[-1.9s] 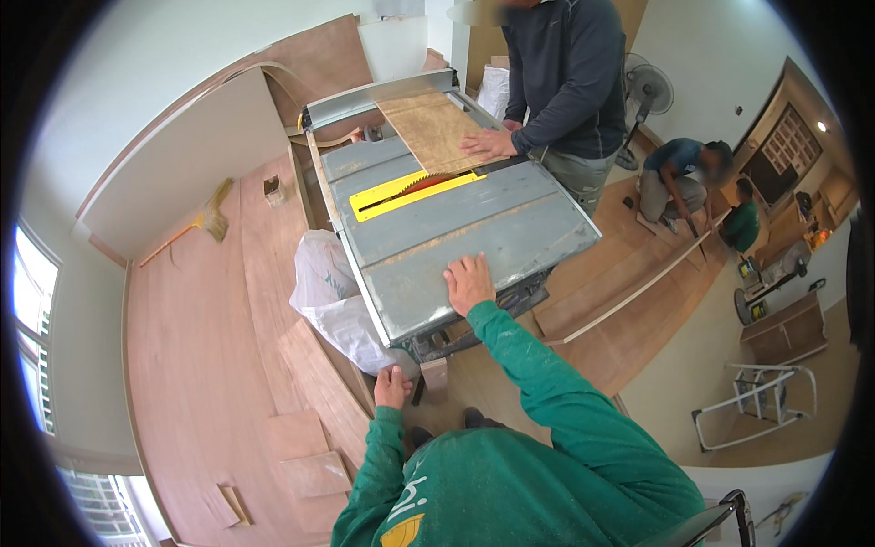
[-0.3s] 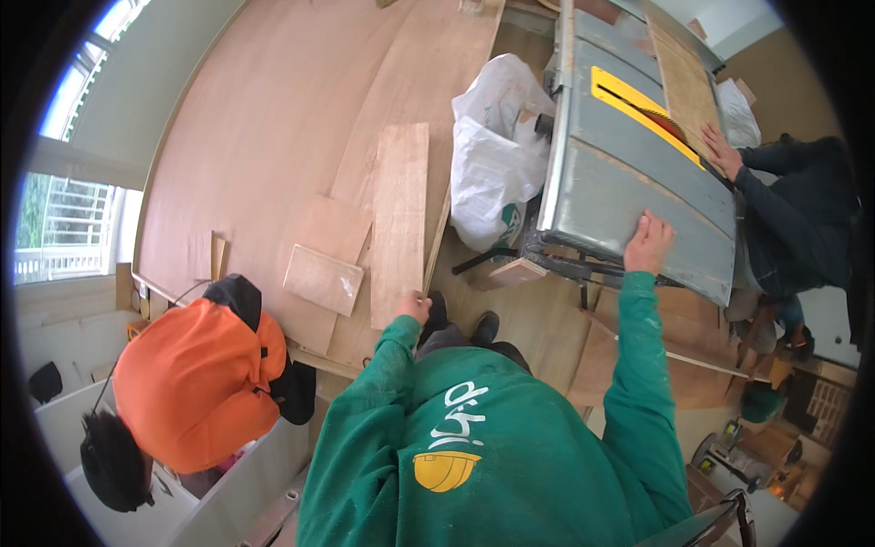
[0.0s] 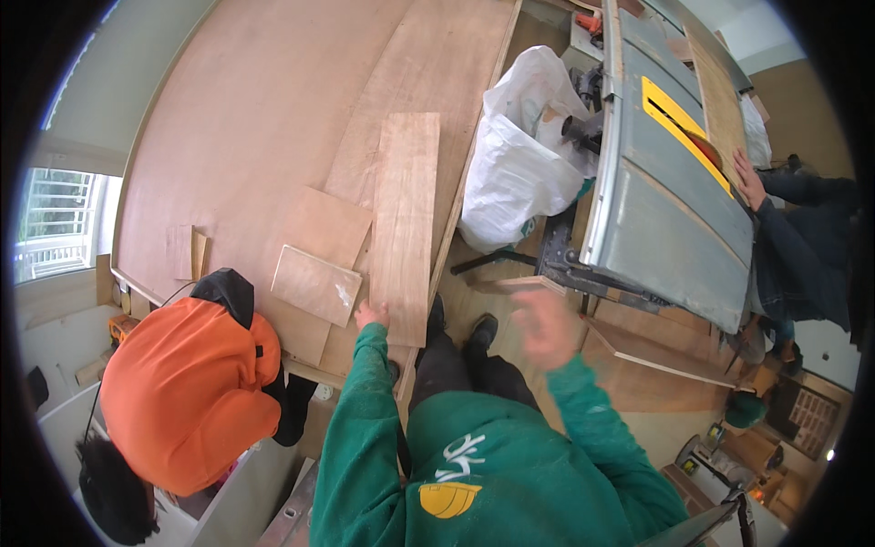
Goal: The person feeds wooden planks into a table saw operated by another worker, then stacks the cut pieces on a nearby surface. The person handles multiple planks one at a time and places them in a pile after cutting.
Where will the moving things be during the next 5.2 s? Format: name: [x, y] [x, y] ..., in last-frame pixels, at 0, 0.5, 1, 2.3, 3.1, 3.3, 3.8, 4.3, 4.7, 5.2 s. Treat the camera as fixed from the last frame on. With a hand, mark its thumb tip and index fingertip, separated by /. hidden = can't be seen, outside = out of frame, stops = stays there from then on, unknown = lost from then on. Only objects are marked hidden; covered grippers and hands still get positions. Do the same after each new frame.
long light plywood plank: [406, 226] [411, 225] [428, 224] [660, 393] [681, 294] [682, 291] [688, 287] [708, 295] [696, 287] [704, 290]
long plywood plank with a white spot: hidden [384, 228] hidden [590, 286] hidden hidden hidden hidden hidden hidden
left hand: [385, 304]/[363, 301] [395, 317]/[378, 325] [410, 309]/[421, 313] [526, 318]/[535, 287] [598, 284]/[594, 271] [606, 280]/[601, 268] [610, 285]/[611, 293] [447, 224]/[479, 205] [463, 209]/[479, 194] [473, 207]/[482, 195]
right hand: [523, 318]/[524, 303] [421, 306]/[439, 310] [443, 288]/[467, 285] [640, 400]/[658, 380] [686, 275]/[690, 251] [687, 261]/[693, 243] [691, 243]/[691, 247] stops

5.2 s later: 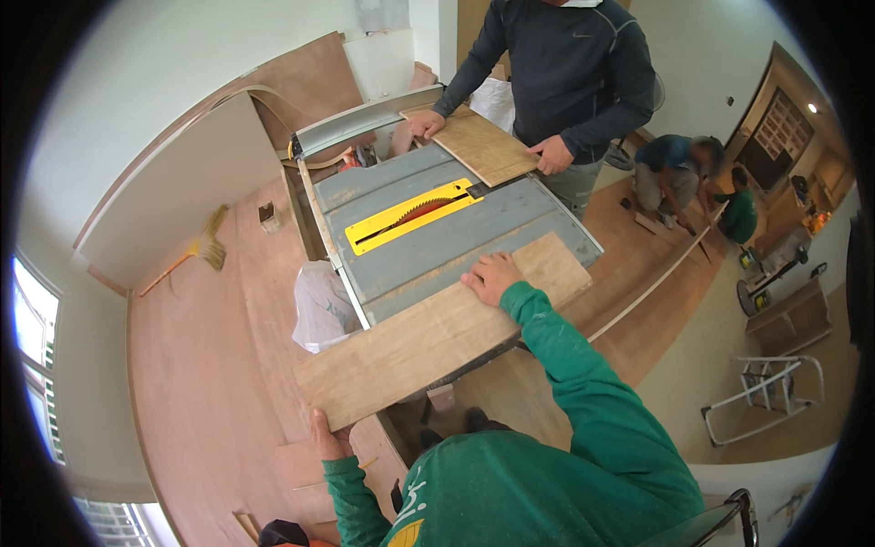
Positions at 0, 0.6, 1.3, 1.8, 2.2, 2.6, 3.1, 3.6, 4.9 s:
long light plywood plank: [440, 331] [490, 317] [499, 308] [465, 163] stops
wide yellowish-brown plywood board: [481, 144] [481, 144] [481, 144] [481, 144] [682, 301] [625, 357] [392, 492] [309, 451] [315, 457]
left hand: [315, 411]/[322, 397] [312, 403]/[315, 389] [302, 361]/[306, 353] [302, 391]/[324, 388] [337, 408]/[346, 405] [344, 409]/[355, 403] [418, 486]/[423, 490] [393, 516]/[404, 514] [422, 512]/[423, 518]
right hand: [466, 278]/[477, 279] [502, 274]/[508, 272] [632, 296]/[610, 297] [673, 381]/[675, 394] [661, 355]/[662, 362] [667, 419]/[668, 417] [568, 442]/[565, 436] [346, 431]/[347, 425] [529, 446]/[533, 444]

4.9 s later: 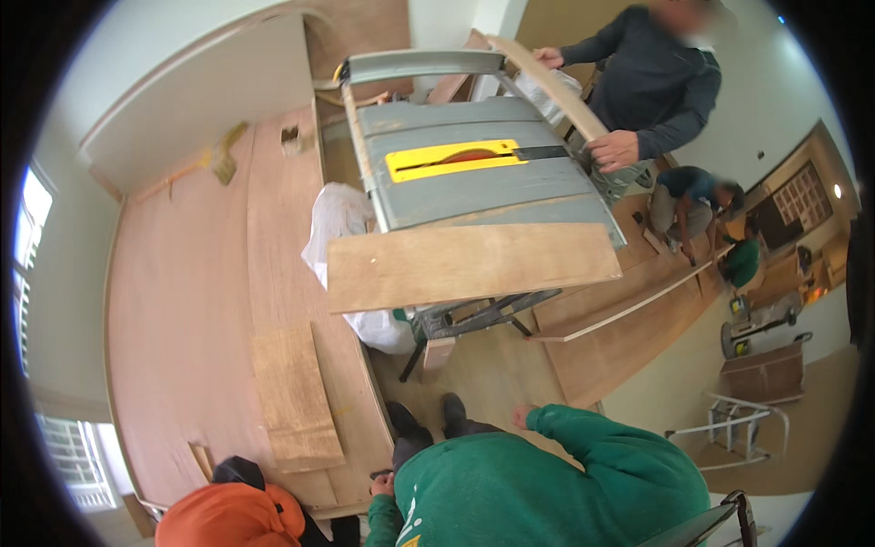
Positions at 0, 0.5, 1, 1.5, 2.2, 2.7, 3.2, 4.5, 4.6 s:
left hand: [391, 472]/[390, 479] [373, 422]/[373, 425] [347, 394]/[347, 398] [374, 359]/[376, 359] [428, 331]/[423, 319] [445, 330]/[440, 296] stops
right hand: [511, 422]/[515, 421] [512, 419]/[515, 418] [494, 408]/[495, 408] [505, 401]/[509, 402] [511, 394]/[516, 398] [510, 404]/[514, 404] [510, 402]/[513, 403] [505, 390]/[510, 391] [505, 390]/[510, 393]

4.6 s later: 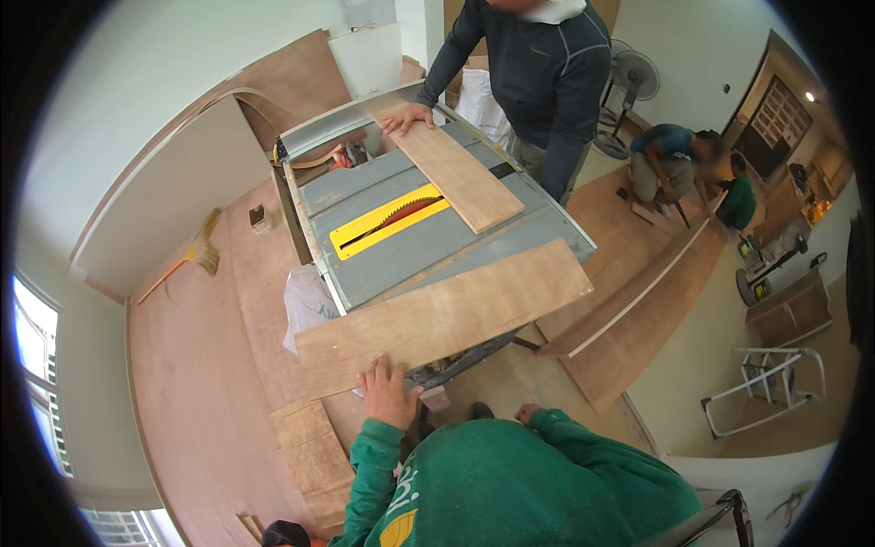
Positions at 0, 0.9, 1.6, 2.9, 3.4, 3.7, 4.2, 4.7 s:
long plywood plank with a white spot: [446, 317] [446, 317] [463, 325] [498, 315] [488, 318] [487, 309] stops
left hand: [418, 391]/[404, 367] [415, 392]/[401, 366] [345, 400]/[346, 407] [363, 358]/[358, 346] [356, 350]/[372, 349] [359, 360]/[371, 353] [361, 383]/[376, 374] [434, 404]/[416, 390]
right hand: [512, 417]/[519, 417] [514, 394]/[513, 398] [560, 300]/[553, 304] [530, 309]/[516, 308] [525, 307]/[511, 300] [517, 301]/[508, 296] stops

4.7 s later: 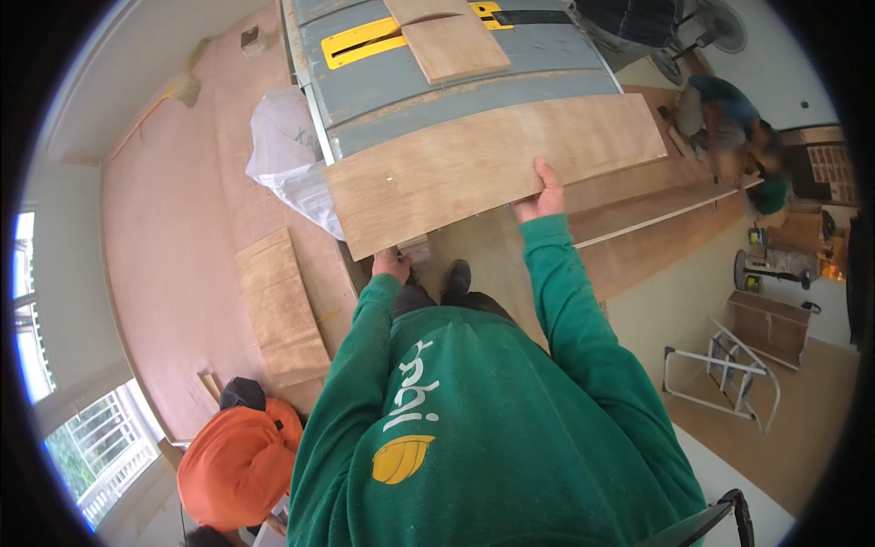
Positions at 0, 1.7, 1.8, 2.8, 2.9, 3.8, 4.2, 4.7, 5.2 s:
long plywood plank with a white spot: [495, 161] [506, 160] [508, 160] [531, 150] [539, 150] [549, 114] [527, 121] [504, 97] [480, 62]
small square plywood offcut: [457, 48] [457, 48] [457, 48] [457, 48] [457, 48] [457, 48] [457, 48] [457, 48] [388, 70]
left hand: [409, 256]/[393, 236] [387, 267]/[373, 254] [378, 265]/[368, 256] [330, 222]/[335, 220] [336, 223]/[341, 219] [353, 263]/[354, 222] [368, 264]/[371, 229] [368, 218]/[367, 232] [360, 117]/[350, 114]
right hand: [541, 160]/[531, 154] [539, 169]/[527, 162] [539, 168]/[527, 162] [534, 166]/[522, 164] [538, 167]/[525, 162] [551, 143]/[531, 132] [544, 146]/[528, 136] [505, 100]/[528, 112] [407, 99]/[445, 72]

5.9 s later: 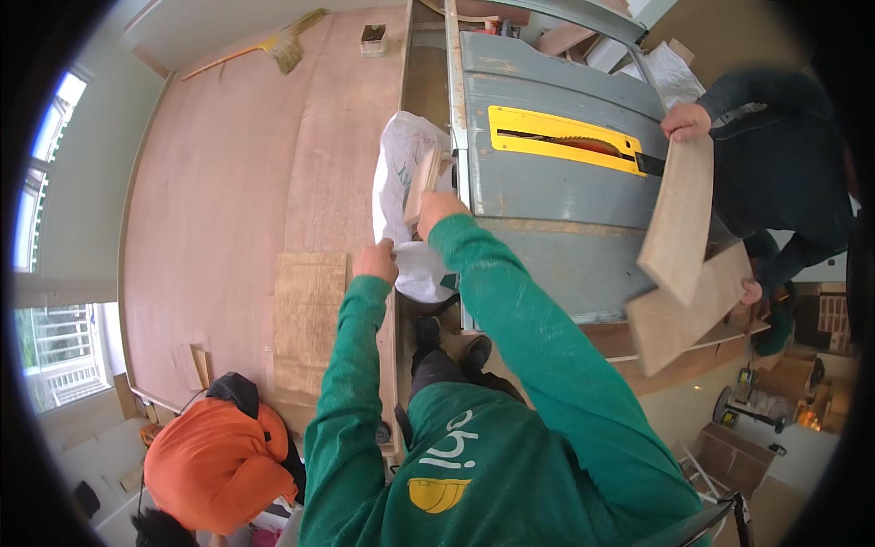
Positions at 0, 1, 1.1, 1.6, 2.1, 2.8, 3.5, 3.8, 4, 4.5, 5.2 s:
long light plywood plank: [680, 216] [642, 260] [642, 274] [642, 241] [306, 354] [308, 322] [304, 333] [302, 334] [304, 327] [310, 320] [313, 321]
left hand: [389, 256]/[388, 249] [547, 277]/[540, 261] [551, 310]/[538, 298] [574, 340]/[561, 324] [304, 362]/[310, 376] [302, 346]/[297, 355] [335, 383]/[310, 396] [344, 383]/[303, 391] [340, 390]/[294, 376] [332, 399]/[289, 386] [330, 400]/[292, 392]
right hand: [426, 215]/[427, 197] [589, 311]/[588, 317] [596, 323]/[591, 330] [620, 402]/[623, 373] [448, 411]/[435, 388] [519, 381]/[527, 374] [510, 365]/[513, 365] [517, 351]/[519, 350] [518, 352]/[522, 351] [434, 363]/[434, 356] [414, 365]/[413, 359]

